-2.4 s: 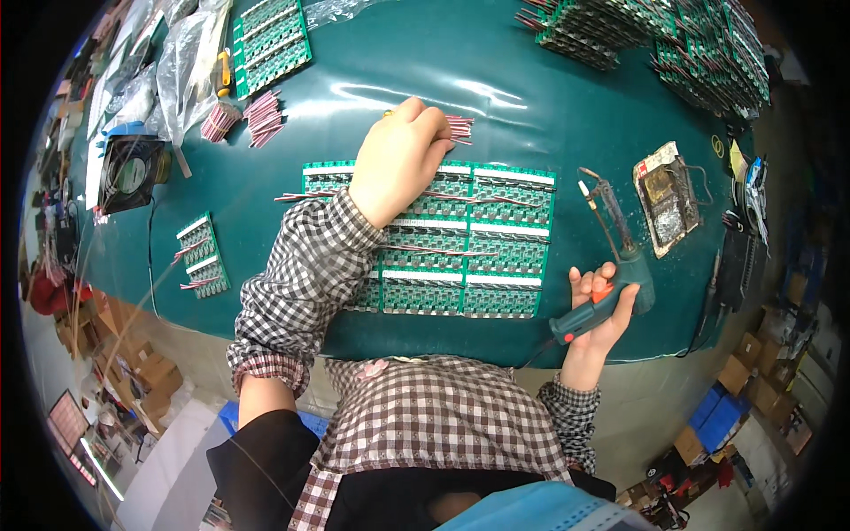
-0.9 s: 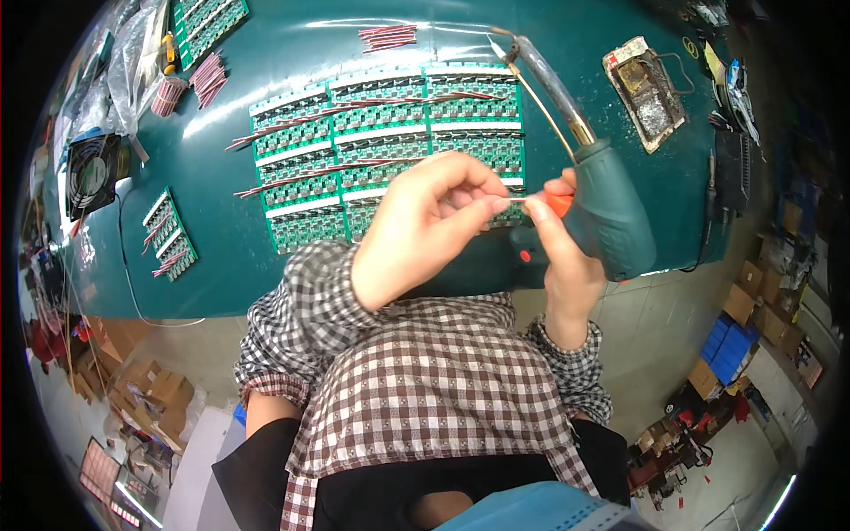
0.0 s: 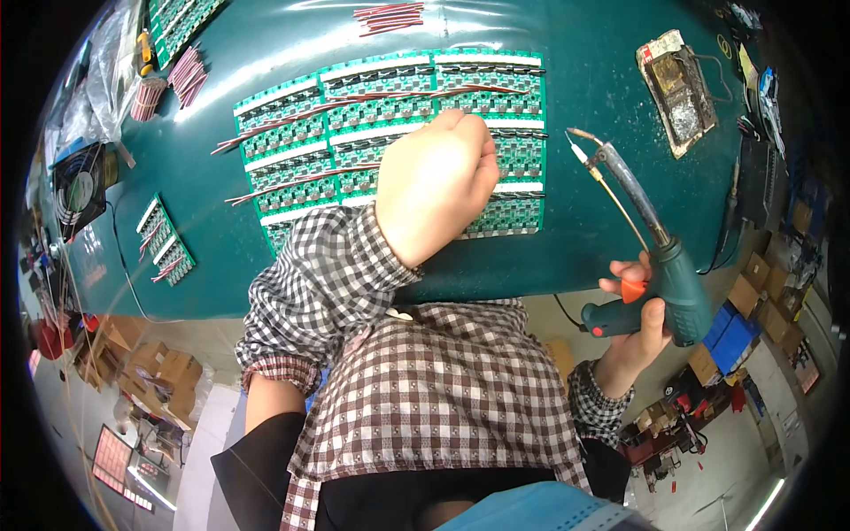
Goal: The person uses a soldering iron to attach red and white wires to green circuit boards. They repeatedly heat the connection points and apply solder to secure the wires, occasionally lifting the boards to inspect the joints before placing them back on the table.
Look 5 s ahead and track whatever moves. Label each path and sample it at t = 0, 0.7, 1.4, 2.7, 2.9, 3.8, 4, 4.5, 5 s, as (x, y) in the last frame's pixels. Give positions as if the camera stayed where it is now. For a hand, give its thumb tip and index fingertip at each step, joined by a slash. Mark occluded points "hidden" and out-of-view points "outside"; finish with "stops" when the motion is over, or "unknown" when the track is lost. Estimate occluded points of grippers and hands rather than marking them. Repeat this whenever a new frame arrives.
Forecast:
green soldering gun: (671, 263) (646, 264) (625, 261) (611, 264) stops
right hand: (660, 302)/(650, 248) (633, 303)/(621, 262) (608, 303)/(605, 264) (574, 309)/(612, 264) (573, 308)/(611, 264) (571, 311)/(614, 264) (570, 310)/(614, 263) (597, 304)/(599, 277) (590, 305)/(597, 277)

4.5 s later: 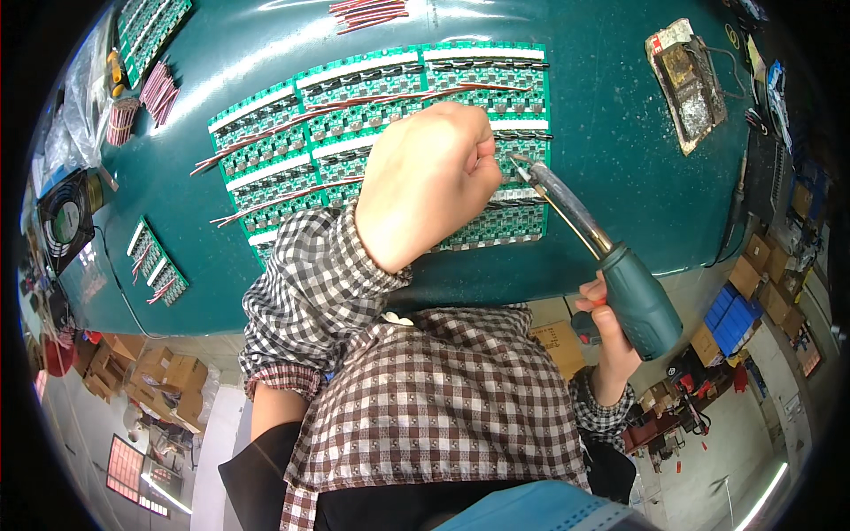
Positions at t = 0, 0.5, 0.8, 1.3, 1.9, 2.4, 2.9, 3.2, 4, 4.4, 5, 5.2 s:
green soldering gun: (622, 263) (617, 264) (612, 263) (608, 263) (606, 262) (609, 263) (616, 266) (629, 268) (697, 247) (637, 263) (650, 270) (662, 252)
left hand: (476, 154)/(473, 156) (477, 161)/(472, 158) (477, 163)/(474, 157) (478, 163)/(473, 159) (477, 162)/(473, 158) (476, 162)/(471, 158) (475, 160)/(472, 158) (477, 161)/(472, 157) (488, 169)/(488, 149) (534, 166)/(547, 163) (497, 170)/(499, 151) (470, 161)/(476, 140)
right hand: (599, 307)/(602, 276) (592, 307)/(600, 275) (573, 310)/(612, 264) (568, 311)/(614, 263) (567, 309)/(607, 264) (568, 310)/(609, 265) (578, 309)/(609, 268) (609, 312)/(603, 273) (684, 272)/(670, 240) (635, 304)/(598, 268) (648, 308)/(618, 268) (654, 297)/(636, 256)

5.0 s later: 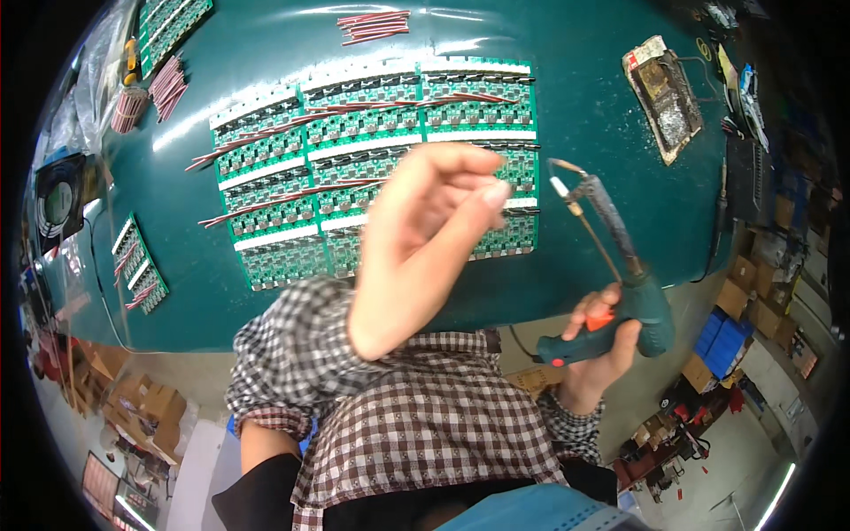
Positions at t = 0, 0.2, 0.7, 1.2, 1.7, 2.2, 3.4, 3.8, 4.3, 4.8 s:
green soldering gun: (640, 289) (652, 271) (635, 263) (626, 260) (624, 262) (623, 263) (629, 267) (627, 269) (623, 269) (632, 278)
left hand: (489, 187)/(492, 168) (463, 181)/(469, 160) (465, 176)/(468, 169) (469, 178)/(471, 170) (472, 174)/(473, 169) (470, 174)/(471, 169) (474, 174)/(474, 170) (475, 176)/(473, 169) (477, 178)/(475, 173) (477, 187)/(472, 182)
right hand: (639, 327)/(607, 290) (645, 315)/(625, 277) (628, 305)/(612, 274) (617, 301)/(602, 273) (612, 304)/(602, 274) (608, 307)/(601, 276) (612, 311)/(605, 278) (621, 306)/(603, 278) (610, 313)/(600, 280) (620, 308)/(609, 286)

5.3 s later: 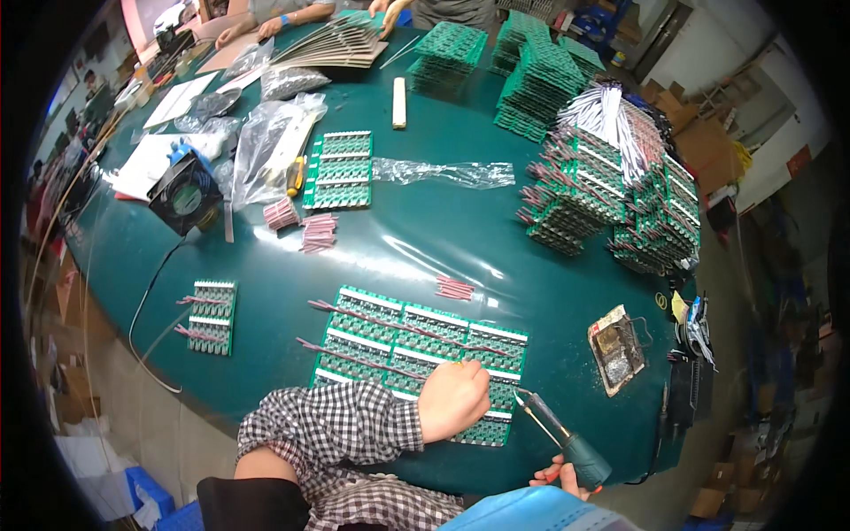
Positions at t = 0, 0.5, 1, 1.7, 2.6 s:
green soldering gun: (576, 447) (577, 451) (569, 460) (561, 456) (559, 455)
right hand: (562, 465)/(558, 458) (565, 471)/(560, 461) (556, 480)/(553, 465) (550, 477)/(544, 465) (544, 478)/(545, 463)

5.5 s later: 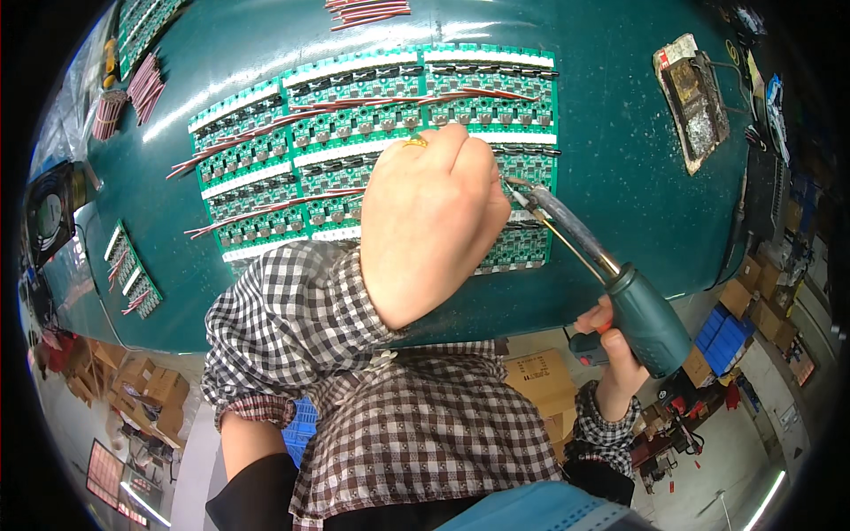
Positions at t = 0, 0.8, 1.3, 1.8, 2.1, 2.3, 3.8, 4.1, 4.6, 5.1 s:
green soldering gun: (627, 287) (677, 251) (687, 229) (689, 229) (689, 230) (690, 227) hidden hidden hidden (699, 215)
green circuit board panel: (497, 155) (497, 155) (497, 155) (497, 155) (494, 156) (496, 154) (733, 236) (765, 300) (757, 292) (629, 212)
left hand: (477, 187)/(479, 181) (480, 185)/(482, 179) (467, 213)/(487, 188) (456, 237)/(497, 188) (455, 238)/(502, 188) (450, 238)/(507, 193) (648, 58)/outside (721, 136)/outside (708, 129)/outside (594, 82)/(577, 38)
right hand: (604, 337)/(606, 294) (680, 285)/(644, 252) (694, 263)/(655, 230) (695, 267)/(656, 231) (695, 268)/(655, 231) (697, 265)/(658, 230) (703, 234)/(679, 198) (705, 243)/(700, 203) (696, 237)/(692, 202) (707, 236)/(683, 211)

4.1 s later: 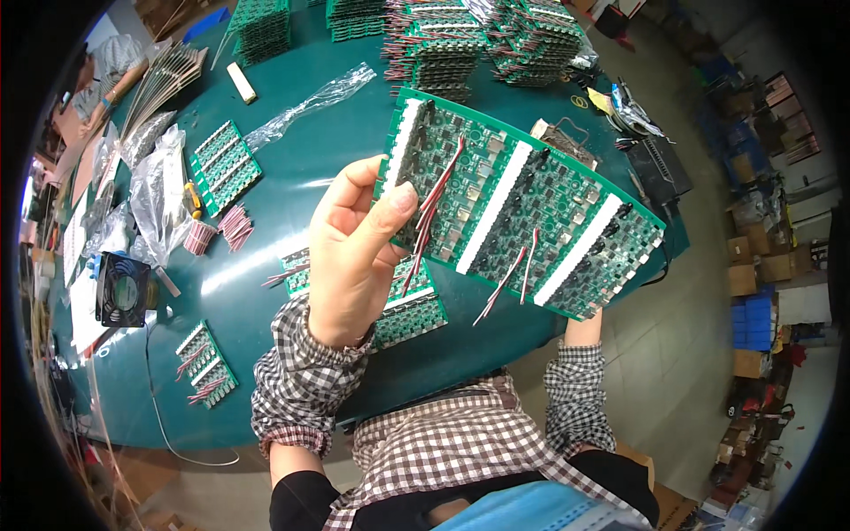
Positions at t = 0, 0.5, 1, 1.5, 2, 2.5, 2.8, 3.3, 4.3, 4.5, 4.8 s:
green soldering gun: hidden hidden (604, 230) (603, 235) (557, 263) (547, 268) (546, 268) (536, 264) (578, 243) (597, 239) (588, 257)
green circuit board panel: (515, 207) (514, 209) (488, 240) (450, 252) (445, 259) (441, 260) (440, 260) stops
short red and white wire: hidden hidden hidden hidden hidden hidden hidden hidden hidden (377, 249) (429, 275)
left hand: (402, 191)/(400, 158) (412, 190)/(412, 162) (438, 195)/(437, 178) (433, 203)/(430, 187) (423, 213)/(417, 194) (411, 217)/(408, 201) (407, 219)/(404, 201) (399, 223)/(399, 205) (365, 204)/(357, 200) (391, 240)/(386, 237) (426, 273)/(426, 269)
right hand: (615, 243)/(595, 221) (610, 245)/(592, 225) (618, 238)/(591, 236) (618, 251)/(587, 246) (577, 281)/(540, 280) (569, 285)/(531, 285) (567, 284)/(530, 284) (559, 282)/(523, 280) (593, 263)/(562, 261) (611, 265)/(578, 258) (602, 283)/(570, 275)

